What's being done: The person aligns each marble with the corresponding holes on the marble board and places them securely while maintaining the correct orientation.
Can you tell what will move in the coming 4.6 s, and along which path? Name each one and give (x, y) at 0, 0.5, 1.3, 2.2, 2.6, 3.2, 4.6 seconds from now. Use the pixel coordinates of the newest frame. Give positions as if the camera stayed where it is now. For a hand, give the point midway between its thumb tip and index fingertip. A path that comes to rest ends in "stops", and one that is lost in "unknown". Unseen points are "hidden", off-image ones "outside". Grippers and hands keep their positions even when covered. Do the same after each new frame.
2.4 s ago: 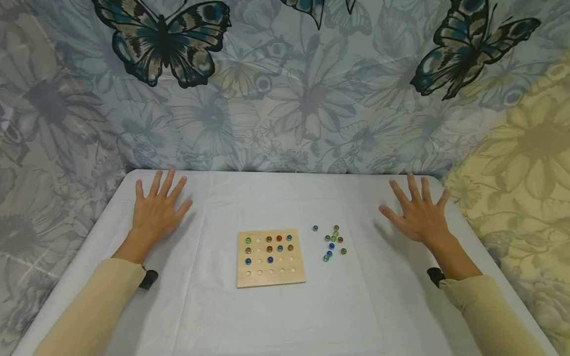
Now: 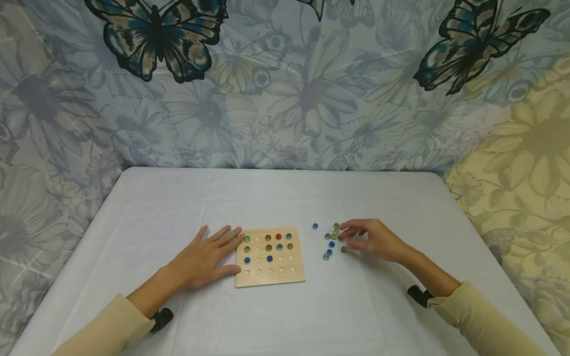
amber glass marble: (344, 250) (343, 249) (340, 247) (310, 250) (297, 253) (291, 258) (291, 257)
right hand: (349, 239) (349, 247) (345, 246) (317, 252) (304, 257) (296, 258) (347, 233)

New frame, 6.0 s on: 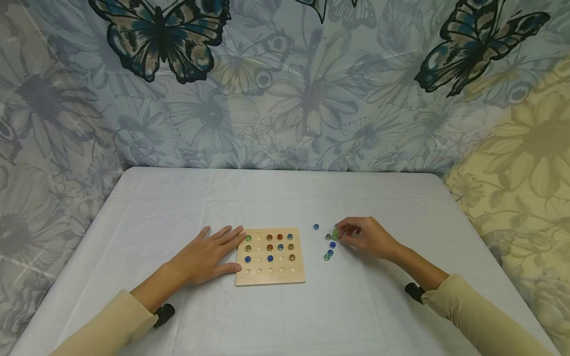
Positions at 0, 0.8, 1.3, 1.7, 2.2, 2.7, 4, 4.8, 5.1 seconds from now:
reddish amber glass marble: (339, 238) (313, 254) (303, 264) (296, 267) stops
right hand: (346, 236) (320, 255) (308, 263) (301, 268) (300, 269) (317, 244) (345, 226) (344, 225) (340, 223)

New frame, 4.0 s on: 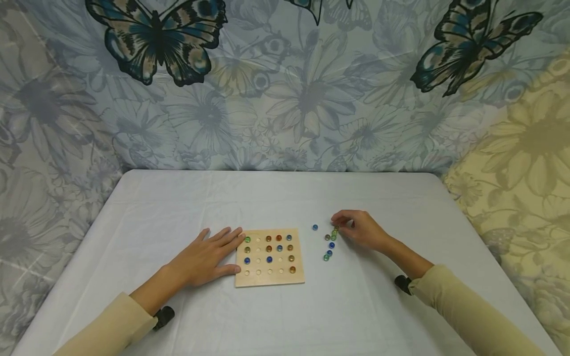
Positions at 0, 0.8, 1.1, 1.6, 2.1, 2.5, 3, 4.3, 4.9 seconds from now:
golden yellow glass marble: (335, 225) (335, 225) (332, 221) (319, 228) (304, 237) (292, 249) (282, 265) (281, 270) (281, 270)
right hand: (343, 226) (342, 225) (339, 223) (325, 227) (309, 236) (298, 249) (287, 263) (307, 236) (331, 224)

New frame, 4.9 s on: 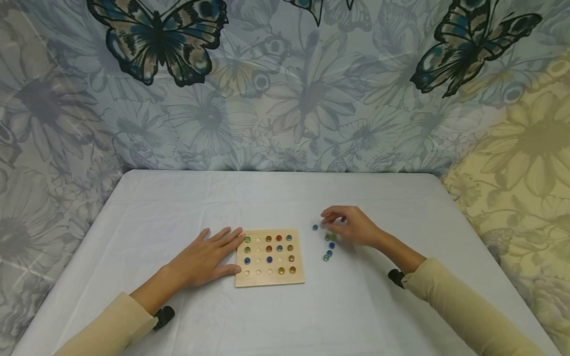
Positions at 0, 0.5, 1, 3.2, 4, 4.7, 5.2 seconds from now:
yellow-green glass marble: hidden (334, 232) (334, 232) (285, 253) (280, 258) stops
right hand: (332, 224) (339, 229) (340, 231) (291, 254) (283, 257) (309, 234) (326, 230)

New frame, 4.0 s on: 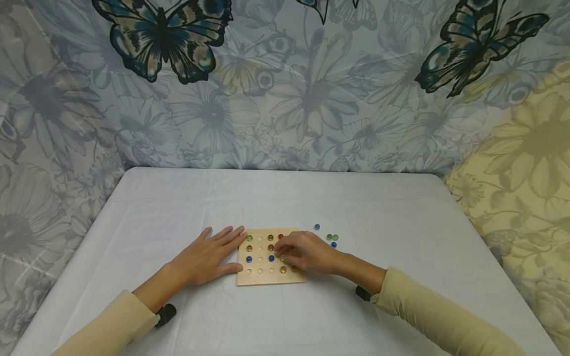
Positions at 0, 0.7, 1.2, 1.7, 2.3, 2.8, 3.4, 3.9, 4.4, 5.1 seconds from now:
green glass marble: (335, 237) (335, 237) (335, 237) (335, 237) (335, 236) (334, 234) (324, 236) (310, 242) (295, 249) (277, 264)
right hand: (286, 257) (311, 234) (329, 230) (341, 233) (342, 235) (342, 233) (330, 234) (315, 240) (298, 249) (281, 262)

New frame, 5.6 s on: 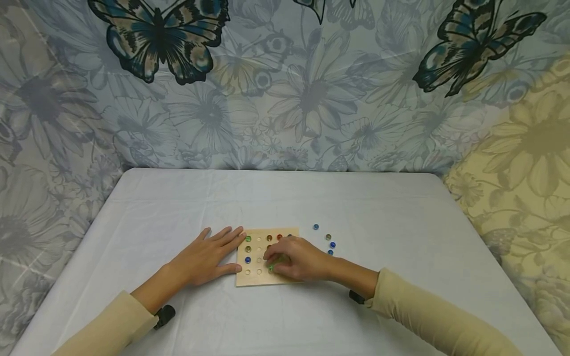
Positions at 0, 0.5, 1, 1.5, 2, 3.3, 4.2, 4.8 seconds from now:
smoky gray glass marble: (328, 237) (328, 237) (328, 237) (328, 237) (328, 237) (320, 234) (302, 238) (285, 244)
right hand: (276, 266) (276, 267) (295, 246) (320, 227) (332, 231) (325, 232) (307, 238) (288, 245)

